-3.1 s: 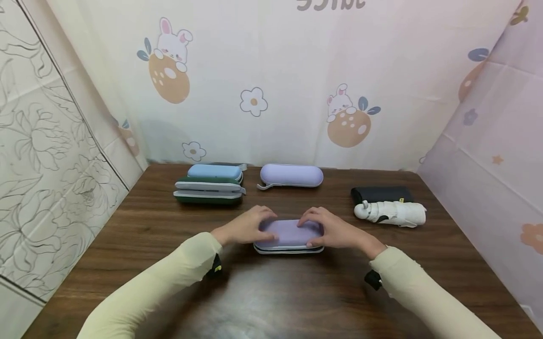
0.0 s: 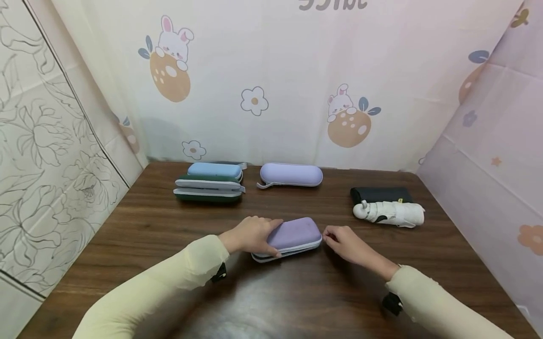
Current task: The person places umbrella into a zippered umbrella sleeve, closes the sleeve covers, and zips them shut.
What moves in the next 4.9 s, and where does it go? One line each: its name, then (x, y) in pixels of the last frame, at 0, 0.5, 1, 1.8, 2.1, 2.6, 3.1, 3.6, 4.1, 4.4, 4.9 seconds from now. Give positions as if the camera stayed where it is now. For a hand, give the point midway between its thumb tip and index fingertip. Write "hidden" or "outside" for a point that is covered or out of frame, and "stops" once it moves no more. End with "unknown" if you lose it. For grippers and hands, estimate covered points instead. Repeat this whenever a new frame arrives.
mauve rectangular zippered case: (288, 238) (287, 243) (286, 243) (285, 244) (285, 243) (282, 237) (281, 235) (280, 235) (280, 235) (285, 227) (295, 194)
left hand: (291, 238) (301, 239) (301, 240) (293, 242) (284, 242) (288, 239) (289, 239) (272, 234) (261, 230) (266, 222) (279, 189)
right hand: (332, 240) (322, 222) (326, 232) (318, 263) (318, 240) (328, 239) (316, 258) (323, 235) (318, 228) (322, 221) (332, 191)

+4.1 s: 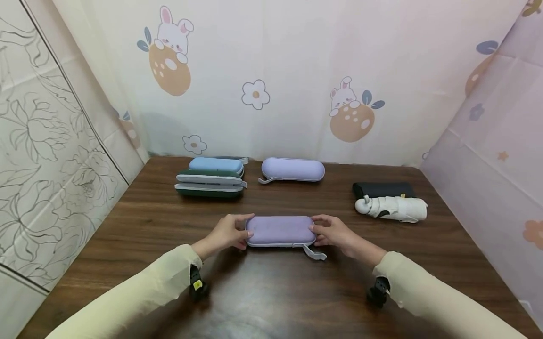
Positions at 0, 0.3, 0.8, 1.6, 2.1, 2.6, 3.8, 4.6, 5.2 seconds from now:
mauve rectangular zippered case: (281, 231) (287, 222) (297, 189) (295, 188) stops
left hand: (262, 226) (267, 218) (280, 185) (280, 184) (278, 184) (260, 168) (214, 177) (214, 182) (215, 182)
right hand: (319, 224) (324, 216) (334, 186) (328, 186) (327, 186) (334, 182) (403, 208) stops

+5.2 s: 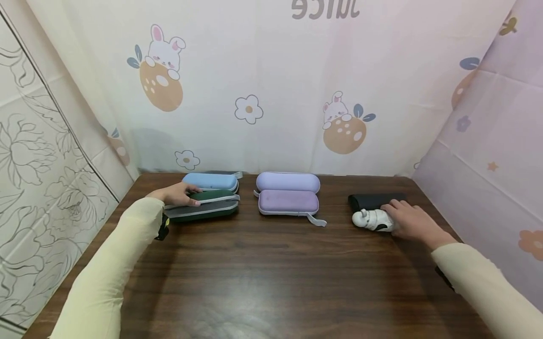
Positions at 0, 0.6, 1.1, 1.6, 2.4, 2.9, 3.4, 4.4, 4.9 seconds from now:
dark green zippered case: (202, 206) (212, 209) (250, 222) (277, 233) (279, 231) (280, 230) (281, 230) (285, 232) (286, 233)
white folded umbrella with black patches: (388, 221) (387, 221) (387, 221) (377, 221) (350, 230) (316, 234) (298, 237) (287, 244) (287, 247)
left hand: (208, 197) (218, 195) (258, 207) (287, 218) (289, 216) (292, 214) (292, 214) (296, 216) (296, 219)
right hand: (398, 222) (398, 223) (398, 223) (387, 222) (361, 230) (331, 234) (312, 234) (307, 237) (317, 216)

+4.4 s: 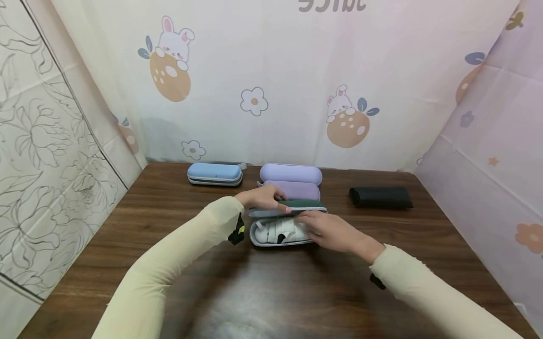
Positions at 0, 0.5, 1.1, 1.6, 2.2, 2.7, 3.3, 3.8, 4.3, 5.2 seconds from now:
dark green zippered case: (287, 221) (288, 222) (288, 225) (288, 226) (290, 225) (291, 228) (292, 231) (292, 231) (288, 230) (288, 230)
left hand: (298, 206) (298, 209) (276, 220) (292, 225) (292, 221) (289, 225) (287, 232) (288, 233) (286, 218) (285, 216)
right hand: (308, 226) (319, 206) (319, 215) (317, 220) (317, 219) (317, 228) (317, 234) (319, 225) (314, 230) (313, 230)

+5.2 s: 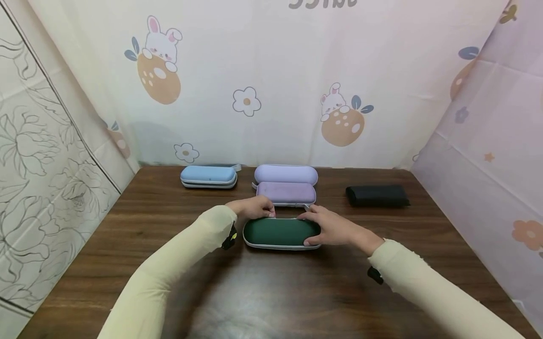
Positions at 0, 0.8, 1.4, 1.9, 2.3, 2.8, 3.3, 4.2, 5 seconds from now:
dark green zippered case: (283, 233) (282, 235) (284, 251) (280, 263) (271, 263) (295, 249) (293, 250) (295, 243) (288, 216)
left hand: (280, 219) (247, 228) (255, 224) (262, 224) (267, 242) (257, 243) (267, 255) (273, 235) (271, 212)
right hand: (308, 232) (309, 237) (295, 243) (288, 257) (286, 256) (308, 253) (305, 256) (327, 246) (319, 216)

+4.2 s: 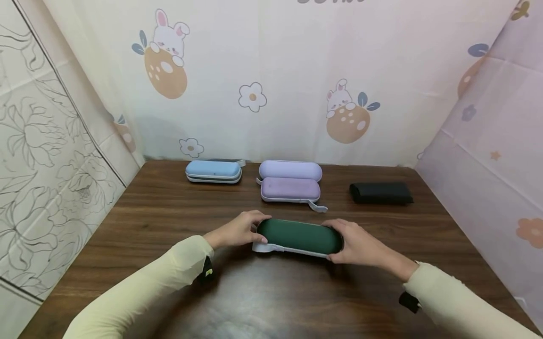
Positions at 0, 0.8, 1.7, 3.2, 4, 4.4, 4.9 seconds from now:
dark green zippered case: (300, 237) (292, 211) stops
light blue zippered case: (213, 171) (213, 171) (213, 171) (214, 178) (237, 203) (268, 239) (280, 256)
left hand: (278, 229) (275, 207) (232, 167) (221, 175) (246, 192) (281, 226) (295, 243)
right hand: (331, 241) (323, 212) (353, 197) (385, 194) stops

